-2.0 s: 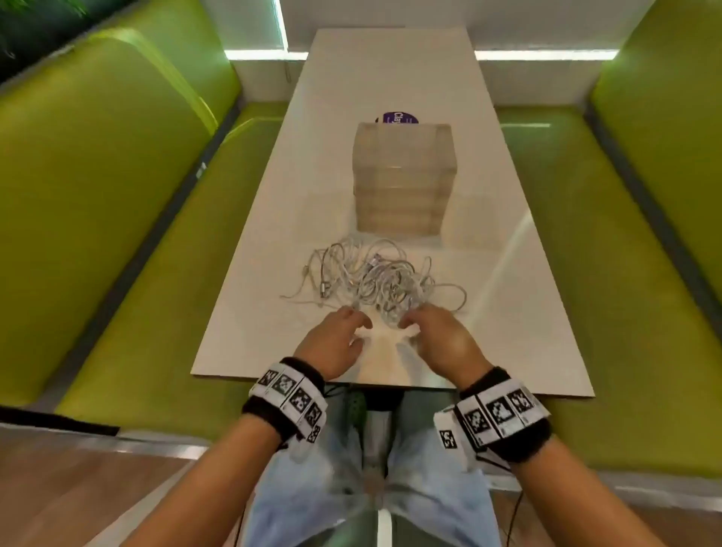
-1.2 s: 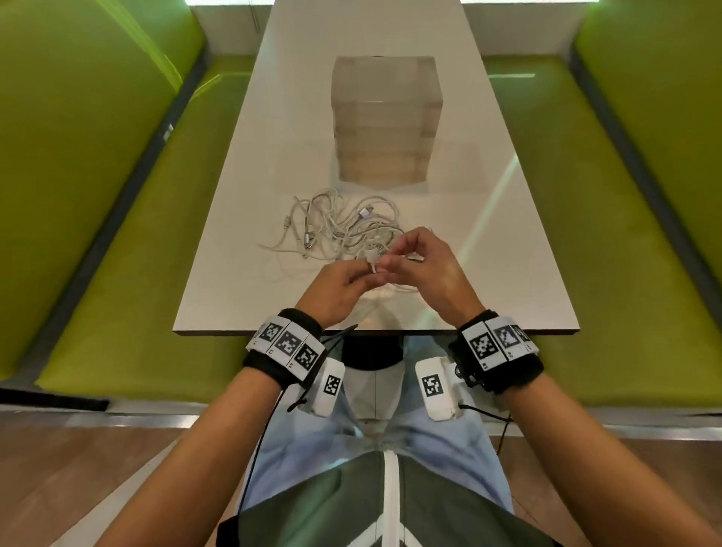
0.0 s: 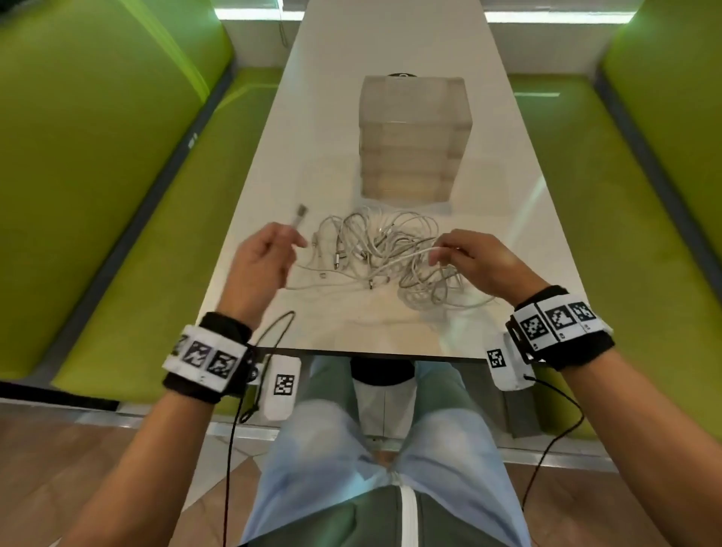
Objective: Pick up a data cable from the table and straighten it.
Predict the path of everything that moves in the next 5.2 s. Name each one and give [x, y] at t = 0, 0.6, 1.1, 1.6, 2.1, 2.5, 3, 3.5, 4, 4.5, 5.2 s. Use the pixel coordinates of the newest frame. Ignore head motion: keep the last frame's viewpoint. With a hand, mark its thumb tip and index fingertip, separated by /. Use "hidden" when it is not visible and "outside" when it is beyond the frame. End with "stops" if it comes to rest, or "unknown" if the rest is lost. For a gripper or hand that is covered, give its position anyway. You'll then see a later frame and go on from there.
white USB data cables: [333, 272] [378, 259] [299, 230] [364, 245] [286, 211] [265, 232] [333, 322] [301, 340] [333, 317] [316, 316] [350, 267]
tangled pile of white cables: [389, 253] [389, 253] [394, 251] [396, 251] [387, 251] [395, 246] [425, 255] [425, 255] [425, 255] [425, 255] [451, 255]
left hand: [285, 229]/[302, 246] [381, 259]/[392, 265] [247, 222]/[264, 222] [375, 243]/[369, 238] [262, 190]/[271, 200] [261, 208]/[269, 217] [359, 313]/[362, 316] [271, 238]/[290, 222] [324, 268]/[340, 241] [314, 271]/[315, 275] [356, 255]/[361, 250]
right hand: [433, 252]/[432, 264] [373, 263]/[387, 255] [415, 250]/[409, 256] [372, 259]/[364, 260] [407, 249]/[401, 257] [396, 244]/[398, 254] [348, 323]/[340, 302] [445, 353]/[410, 367] [409, 324]/[397, 323] [353, 279]/[334, 276] [354, 251]/[361, 262]

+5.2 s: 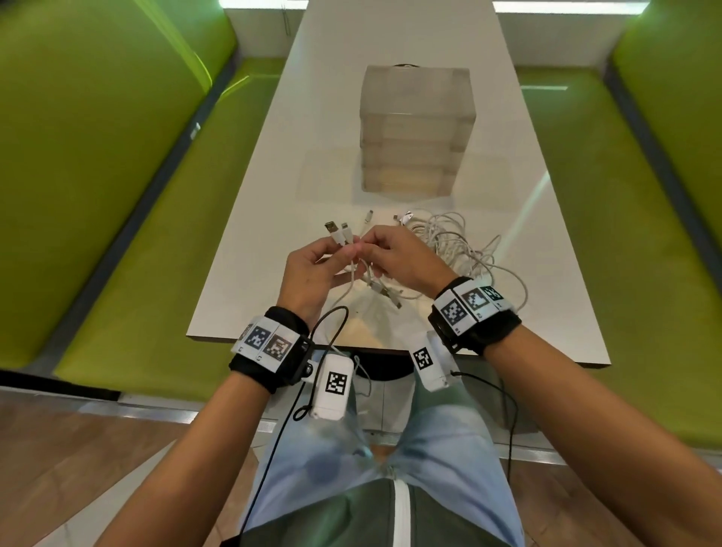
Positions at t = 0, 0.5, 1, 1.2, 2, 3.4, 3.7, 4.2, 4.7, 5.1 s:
white USB data cables: [347, 262] [303, 235] [355, 242] [336, 227] [349, 231] [261, 209] [300, 216] [357, 225] [296, 197] [308, 205]
tangled pile of white cables: [449, 250] [436, 241] [436, 254] [431, 244] [423, 246] [413, 247] [411, 247] [410, 257] [398, 236] [396, 233]
left hand: [354, 249]/[358, 244] [270, 183]/[284, 190] [357, 228]/[360, 247] [320, 200]/[338, 205] [369, 214]/[355, 228] [247, 184]/[257, 195] [315, 206]/[320, 213] [384, 223]/[387, 230] [309, 181]/[311, 185] [336, 189]/[333, 214]
right hand: [352, 245]/[359, 257] [387, 259]/[387, 263] [372, 218]/[370, 232] [375, 250]/[374, 257] [367, 257]/[375, 264] [394, 246]/[399, 248] [391, 244]/[402, 251] [377, 244]/[387, 256] [390, 250]/[392, 244] [386, 237]/[390, 241]

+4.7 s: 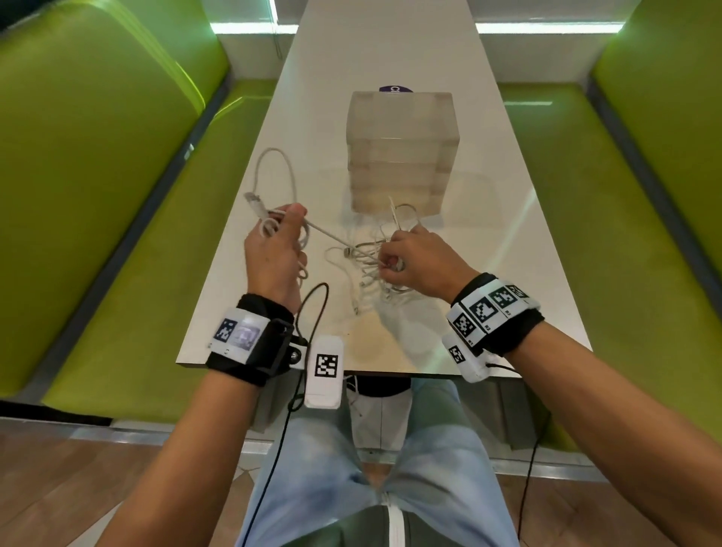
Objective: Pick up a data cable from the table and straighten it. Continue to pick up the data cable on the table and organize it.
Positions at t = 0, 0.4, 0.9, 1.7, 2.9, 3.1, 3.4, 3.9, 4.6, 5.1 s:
white USB data cables: [284, 223] [296, 230] [338, 238] [311, 245] [294, 286] [299, 297] [306, 301] [318, 299] [327, 311] [280, 290]
left hand: [296, 208]/[298, 212] [322, 216]/[320, 240] [361, 232]/[366, 246] [340, 240]/[345, 261] [277, 243]/[320, 260] [295, 255]/[306, 258] [311, 263]/[313, 267] [330, 260]/[339, 273] [319, 257]/[333, 263] [239, 208]/[241, 219]
right hand: [379, 272]/[382, 266] [375, 260]/[379, 263] [362, 262]/[372, 260] [356, 274]/[351, 223] [362, 308]/[372, 314] [358, 354]/[362, 357] [364, 389]/[356, 351] [331, 335]/[328, 321] [359, 288]/[363, 296] [383, 375]/[390, 379]

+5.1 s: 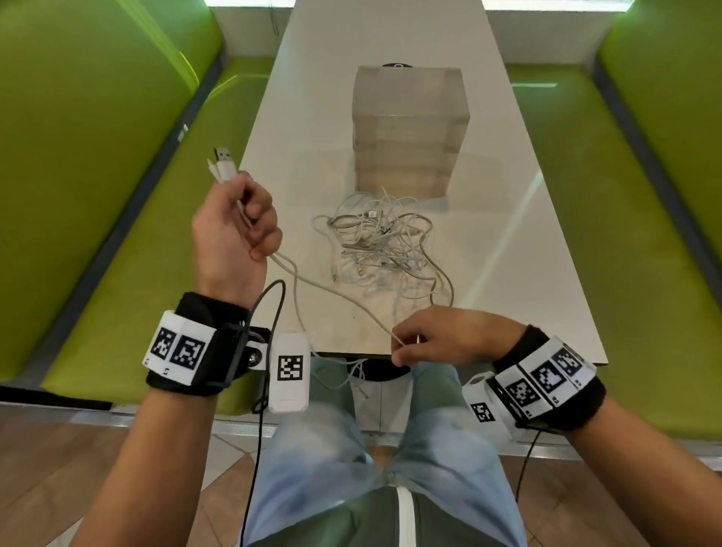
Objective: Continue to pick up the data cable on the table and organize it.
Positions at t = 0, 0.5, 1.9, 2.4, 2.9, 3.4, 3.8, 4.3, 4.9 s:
white USB data cables: [288, 271] [277, 248] [323, 236] [340, 258] [329, 300] [303, 296] [337, 276] [311, 262] [318, 239]
tangled pile of white cables: [380, 239] [380, 239] [380, 239] [380, 239] [380, 239] [382, 228] [391, 260] [379, 224] [381, 236]
left hand: [246, 185]/[249, 195] [222, 136]/[242, 147] [296, 108]/[325, 132] [325, 130]/[351, 155] [321, 231]/[328, 238] [299, 252]/[317, 255] [344, 232]/[365, 228] [275, 197]/[294, 209] [336, 206]/[340, 205]
right hand: [392, 358]/[397, 361] [405, 393]/[403, 398] [409, 386]/[434, 407] [408, 382]/[430, 391] [381, 290]/[365, 292] [343, 266]/[340, 266] [361, 226]/[352, 225] [322, 291]/[317, 278] [346, 202]/[346, 217]

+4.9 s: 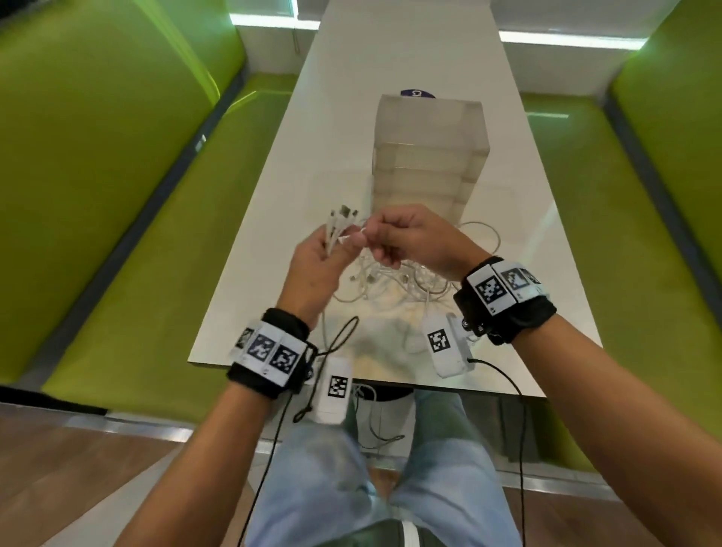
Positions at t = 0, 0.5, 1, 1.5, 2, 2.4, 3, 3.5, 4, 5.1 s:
white USB data cables: [336, 265] [289, 239] [305, 269] [314, 305] [337, 313] [333, 312] [373, 284] [404, 255] [370, 230] [285, 195]
tangled pile of white cables: [404, 271] [413, 260] [435, 271] [435, 271] [435, 271] [435, 271] [453, 269] [509, 247] [453, 251] [445, 247]
left hand: [357, 234]/[360, 232] [277, 181]/[293, 200] [303, 212]/[319, 219] [313, 213]/[332, 223] [332, 215]/[347, 238] [333, 226]/[347, 248] [389, 222]/[406, 238] [421, 207]/[438, 202] [354, 169]/[376, 179] [278, 136]/[285, 145]
right hand: [367, 230]/[366, 245] [398, 246]/[400, 255] [397, 302]/[388, 302] [404, 408]/[400, 393] [365, 346]/[351, 331] [440, 231]/[424, 232] [429, 238]/[431, 236] [414, 188]/[422, 193] [398, 219]/[408, 233] [448, 199]/[441, 208]

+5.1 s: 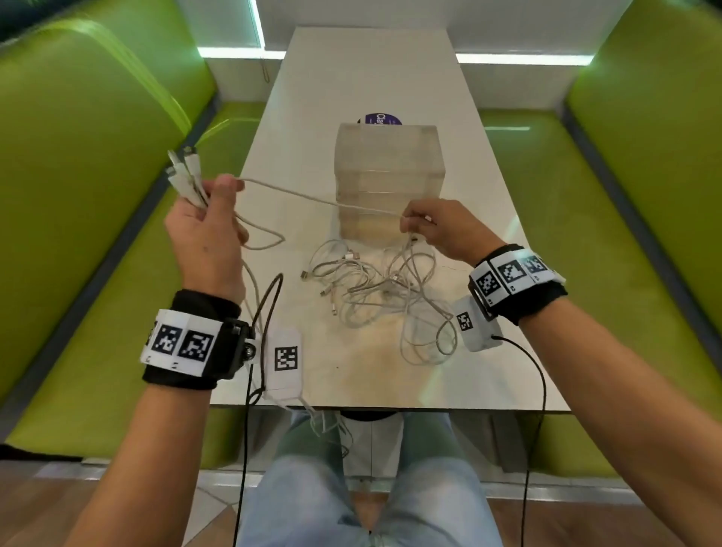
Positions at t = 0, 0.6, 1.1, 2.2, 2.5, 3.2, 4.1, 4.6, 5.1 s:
white USB data cables: [243, 231] [345, 249] [272, 227] [324, 214] [309, 222] [331, 244] [285, 334] [282, 336] [286, 320]
left hand: [229, 177]/[236, 185] [356, 217]/[365, 235] [256, 177]/[273, 193] [333, 179]/[335, 182] [315, 182]/[318, 191] [339, 220]/[345, 242] [288, 256]/[302, 261] [266, 234]/[277, 254] [278, 237]/[287, 254]
right hand: [408, 222]/[403, 231] [370, 242]/[376, 244] [385, 239]/[387, 235] [380, 272]/[379, 278] [386, 246]/[378, 251] [394, 251]/[389, 250] [350, 364]/[340, 362] [356, 437]/[355, 444] [375, 365]/[369, 303]

